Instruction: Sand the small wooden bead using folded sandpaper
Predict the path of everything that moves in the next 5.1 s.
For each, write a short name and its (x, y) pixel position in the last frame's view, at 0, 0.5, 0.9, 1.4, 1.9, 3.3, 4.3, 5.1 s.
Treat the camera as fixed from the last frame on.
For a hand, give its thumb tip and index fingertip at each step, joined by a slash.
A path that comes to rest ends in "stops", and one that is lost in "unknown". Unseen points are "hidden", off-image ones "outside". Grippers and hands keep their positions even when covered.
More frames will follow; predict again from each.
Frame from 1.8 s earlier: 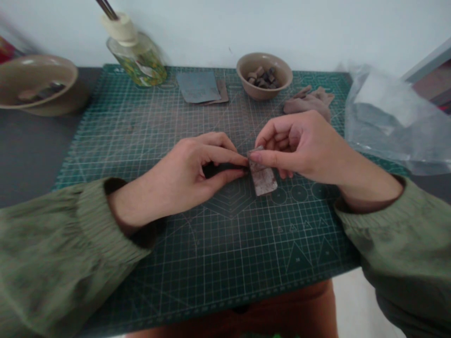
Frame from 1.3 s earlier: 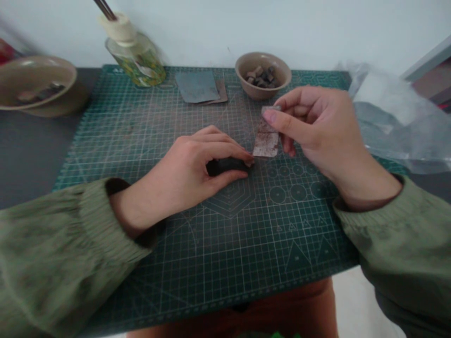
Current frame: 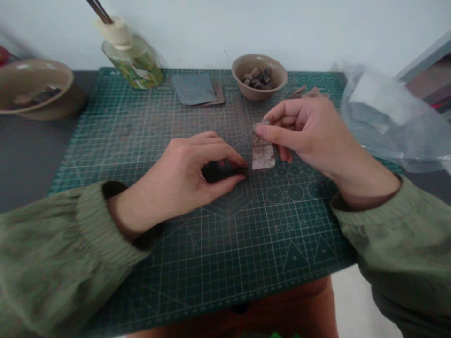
small worn folded sandpaper: (263, 147) (261, 158) (260, 173) (255, 182) (254, 180) (258, 187) (255, 184) (256, 183)
left hand: (242, 175)/(248, 171) (244, 180)/(241, 173) (239, 175)/(245, 171) (242, 177)/(238, 174) stops
right hand: (245, 133)/(263, 134) (242, 149)/(260, 145) (240, 167)/(257, 160) (236, 177)/(250, 170) (236, 177)/(250, 170) (240, 179)/(252, 172) (236, 180)/(249, 172) (236, 181)/(252, 173)

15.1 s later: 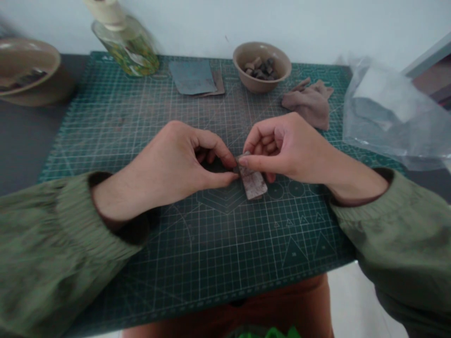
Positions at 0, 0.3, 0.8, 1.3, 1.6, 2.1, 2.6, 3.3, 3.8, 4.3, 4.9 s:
small worn folded sandpaper: (252, 177) (252, 183) (253, 175) (260, 157) (265, 166) (269, 191) (270, 193) (260, 182) (256, 185) stops
small dark wooden bead: (236, 170) (235, 170) (236, 170) (242, 169) (246, 169) (248, 178) (248, 180) (239, 174) (237, 175) stops
right hand: (234, 177)/(248, 167) (234, 177)/(248, 167) (233, 174)/(248, 164) (239, 151)/(259, 143) (247, 160)/(261, 142) (256, 194)/(259, 169) (257, 198)/(259, 171) (242, 179)/(255, 169) (238, 182)/(249, 172) (234, 180)/(246, 169) (234, 182)/(247, 171)

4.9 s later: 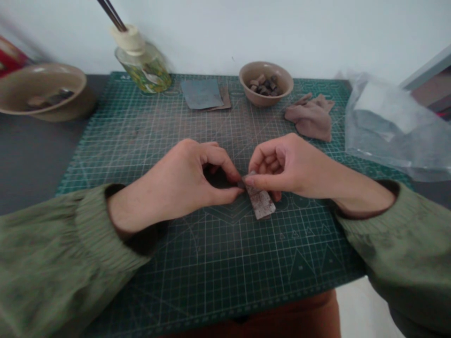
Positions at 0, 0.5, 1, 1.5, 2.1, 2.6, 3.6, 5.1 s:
small worn folded sandpaper: (259, 196) (258, 197) (259, 192) (259, 198) (257, 198) (256, 195) (256, 196) (283, 215)
small dark wooden bead: (242, 185) (241, 185) (242, 185) (241, 185) (240, 185) (239, 185) (240, 185) (255, 205)
left hand: (238, 189)/(238, 187) (237, 190)/(238, 187) (238, 190)/(238, 187) (237, 189)/(236, 187) (236, 190)/(235, 187) (237, 190)/(236, 186) (237, 190)/(236, 186) (254, 203)/(264, 207)
right hand: (241, 193)/(253, 181) (239, 194)/(253, 182) (240, 188)/(255, 177) (239, 194)/(253, 182) (239, 193)/(251, 182) (239, 194)/(251, 182) (240, 192)/(252, 181) (268, 218)/(266, 196)

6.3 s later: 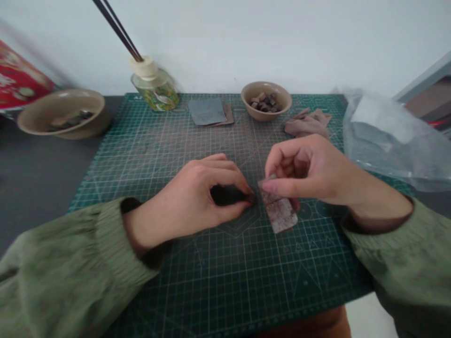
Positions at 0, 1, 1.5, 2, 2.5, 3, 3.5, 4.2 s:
small worn folded sandpaper: (278, 206) (264, 203) (263, 204) (264, 208) (263, 203) (267, 207) (266, 202) (263, 204)
small dark wooden bead: (252, 199) (249, 195) (248, 194) (247, 195) (249, 194) (251, 196) (248, 193) (246, 192)
left hand: (248, 200)/(253, 200) (245, 198)/(247, 197) stops
right hand: (262, 206)/(272, 187) (247, 202)/(259, 190) (245, 202)/(258, 191) (246, 203)/(259, 192) (246, 203)/(259, 191) (249, 203)/(262, 192) (248, 199)/(261, 188) (246, 202)/(257, 190)

